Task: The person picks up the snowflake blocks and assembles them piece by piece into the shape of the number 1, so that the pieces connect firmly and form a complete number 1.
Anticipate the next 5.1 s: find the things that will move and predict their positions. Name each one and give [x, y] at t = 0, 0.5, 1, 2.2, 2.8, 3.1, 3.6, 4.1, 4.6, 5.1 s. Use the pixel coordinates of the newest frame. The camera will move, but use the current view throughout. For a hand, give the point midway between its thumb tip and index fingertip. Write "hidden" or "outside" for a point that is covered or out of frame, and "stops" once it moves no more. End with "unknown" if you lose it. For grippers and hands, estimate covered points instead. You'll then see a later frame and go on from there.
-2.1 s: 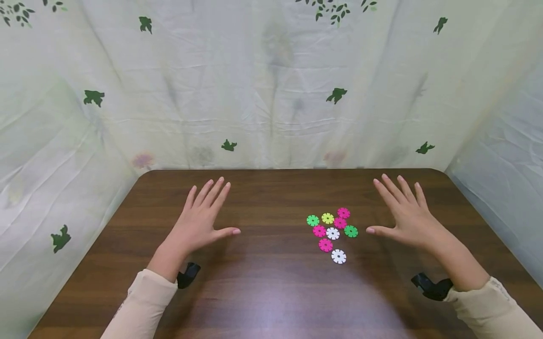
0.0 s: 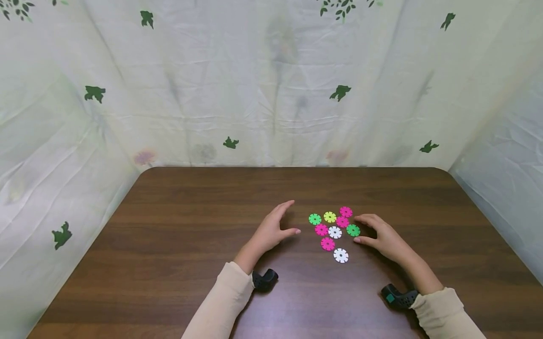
green snowflake block: [315, 218] [315, 218] [315, 218] [303, 212] stops
green snowflake block: [353, 230] [353, 230] [353, 230] [351, 225] [328, 209] [318, 209] [313, 210] stops
left hand: [289, 215] [297, 217] [306, 218] [297, 213] stops
right hand: [346, 229] [345, 230] [345, 229] [344, 224] [323, 210] [313, 210] [307, 211] stops

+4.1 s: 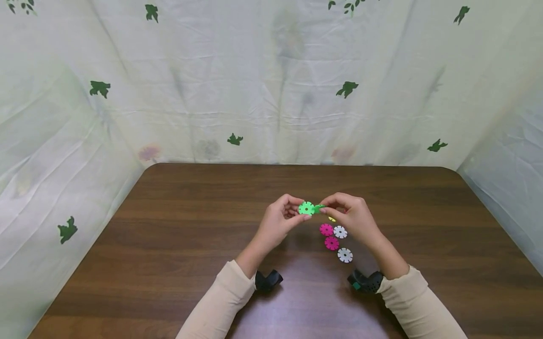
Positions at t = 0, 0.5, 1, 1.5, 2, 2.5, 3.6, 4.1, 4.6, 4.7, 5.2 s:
white snowflake block: [345, 255] [345, 255] [345, 255] [345, 255] [345, 255] [345, 255] [345, 255] [344, 256] [345, 247] [344, 242] [338, 223]
right hand: [313, 210] [312, 209] [310, 210] [309, 208] [307, 208] [311, 209] [334, 245] [334, 255] [334, 247] [334, 243] [330, 224]

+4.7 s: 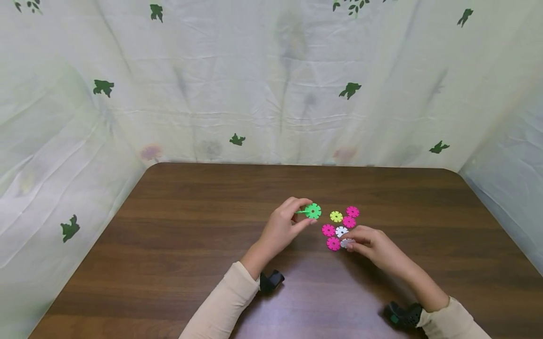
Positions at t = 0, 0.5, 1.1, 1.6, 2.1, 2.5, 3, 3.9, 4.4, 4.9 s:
green snowflake block: [302, 212] [304, 213] [304, 216] [304, 216] [306, 216] [303, 216] [303, 217] [298, 221] stops
green snowflake block: [313, 211] [315, 212] [316, 215] [316, 215] [317, 216] [315, 214] [313, 216] [307, 218] stops
white snowflake block: [346, 243] [341, 223] [331, 213] [331, 213] [329, 212] [328, 212] [326, 214] [320, 217] stops
right hand: [336, 243] [333, 225] [324, 215] [322, 216] [321, 216] [321, 213] [321, 215] [321, 211] [333, 221] [335, 229]

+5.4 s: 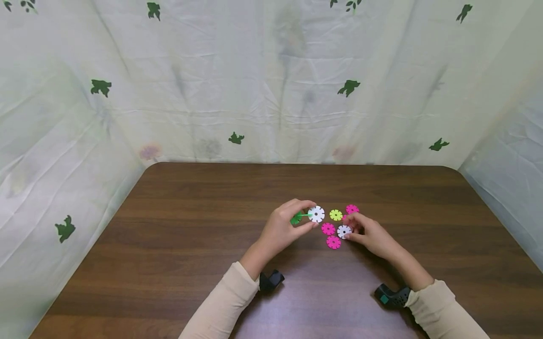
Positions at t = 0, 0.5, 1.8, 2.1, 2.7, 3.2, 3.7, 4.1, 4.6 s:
white snowflake block: [316, 214] [316, 214] [316, 215] [317, 215] [316, 214] [318, 217] [311, 221] [309, 222] [304, 216]
white snowflake block: [344, 232] [343, 223] [331, 213] [331, 212] [329, 210] [329, 213] [323, 218] [321, 218] [316, 214]
right hand: [335, 229] [337, 222] [323, 215] [322, 215] [320, 213] [323, 214] [318, 219] [315, 217] [326, 218]

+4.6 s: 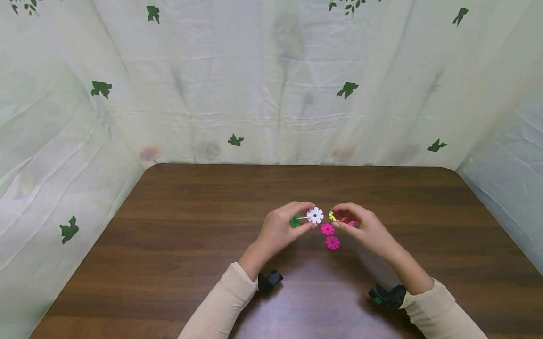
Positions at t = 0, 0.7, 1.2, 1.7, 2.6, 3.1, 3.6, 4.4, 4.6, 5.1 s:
pink snowflake block: [333, 243] [333, 243] [333, 244] [335, 237] [331, 216] [329, 215] stops
right hand: [324, 219] [325, 238] [324, 243] [325, 236] [324, 217] stops

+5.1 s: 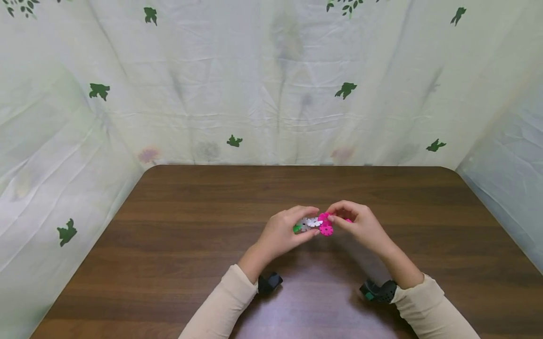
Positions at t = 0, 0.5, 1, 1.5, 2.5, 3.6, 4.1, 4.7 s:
white snowflake block: [314, 222] [310, 226] [304, 220] [303, 219] [302, 220] [306, 224] [306, 224] [303, 228]
pink snowflake block: [324, 218] [319, 223] [314, 218] [313, 216] [313, 218] [315, 221] [316, 221] [313, 225]
pink snowflake block: [348, 221] [348, 221] [348, 221] [348, 221] [346, 217] [330, 217] [329, 218] [325, 223]
right hand: [320, 218] [315, 219] [329, 209] [338, 216] [337, 214] [323, 218] [323, 220] [319, 224]

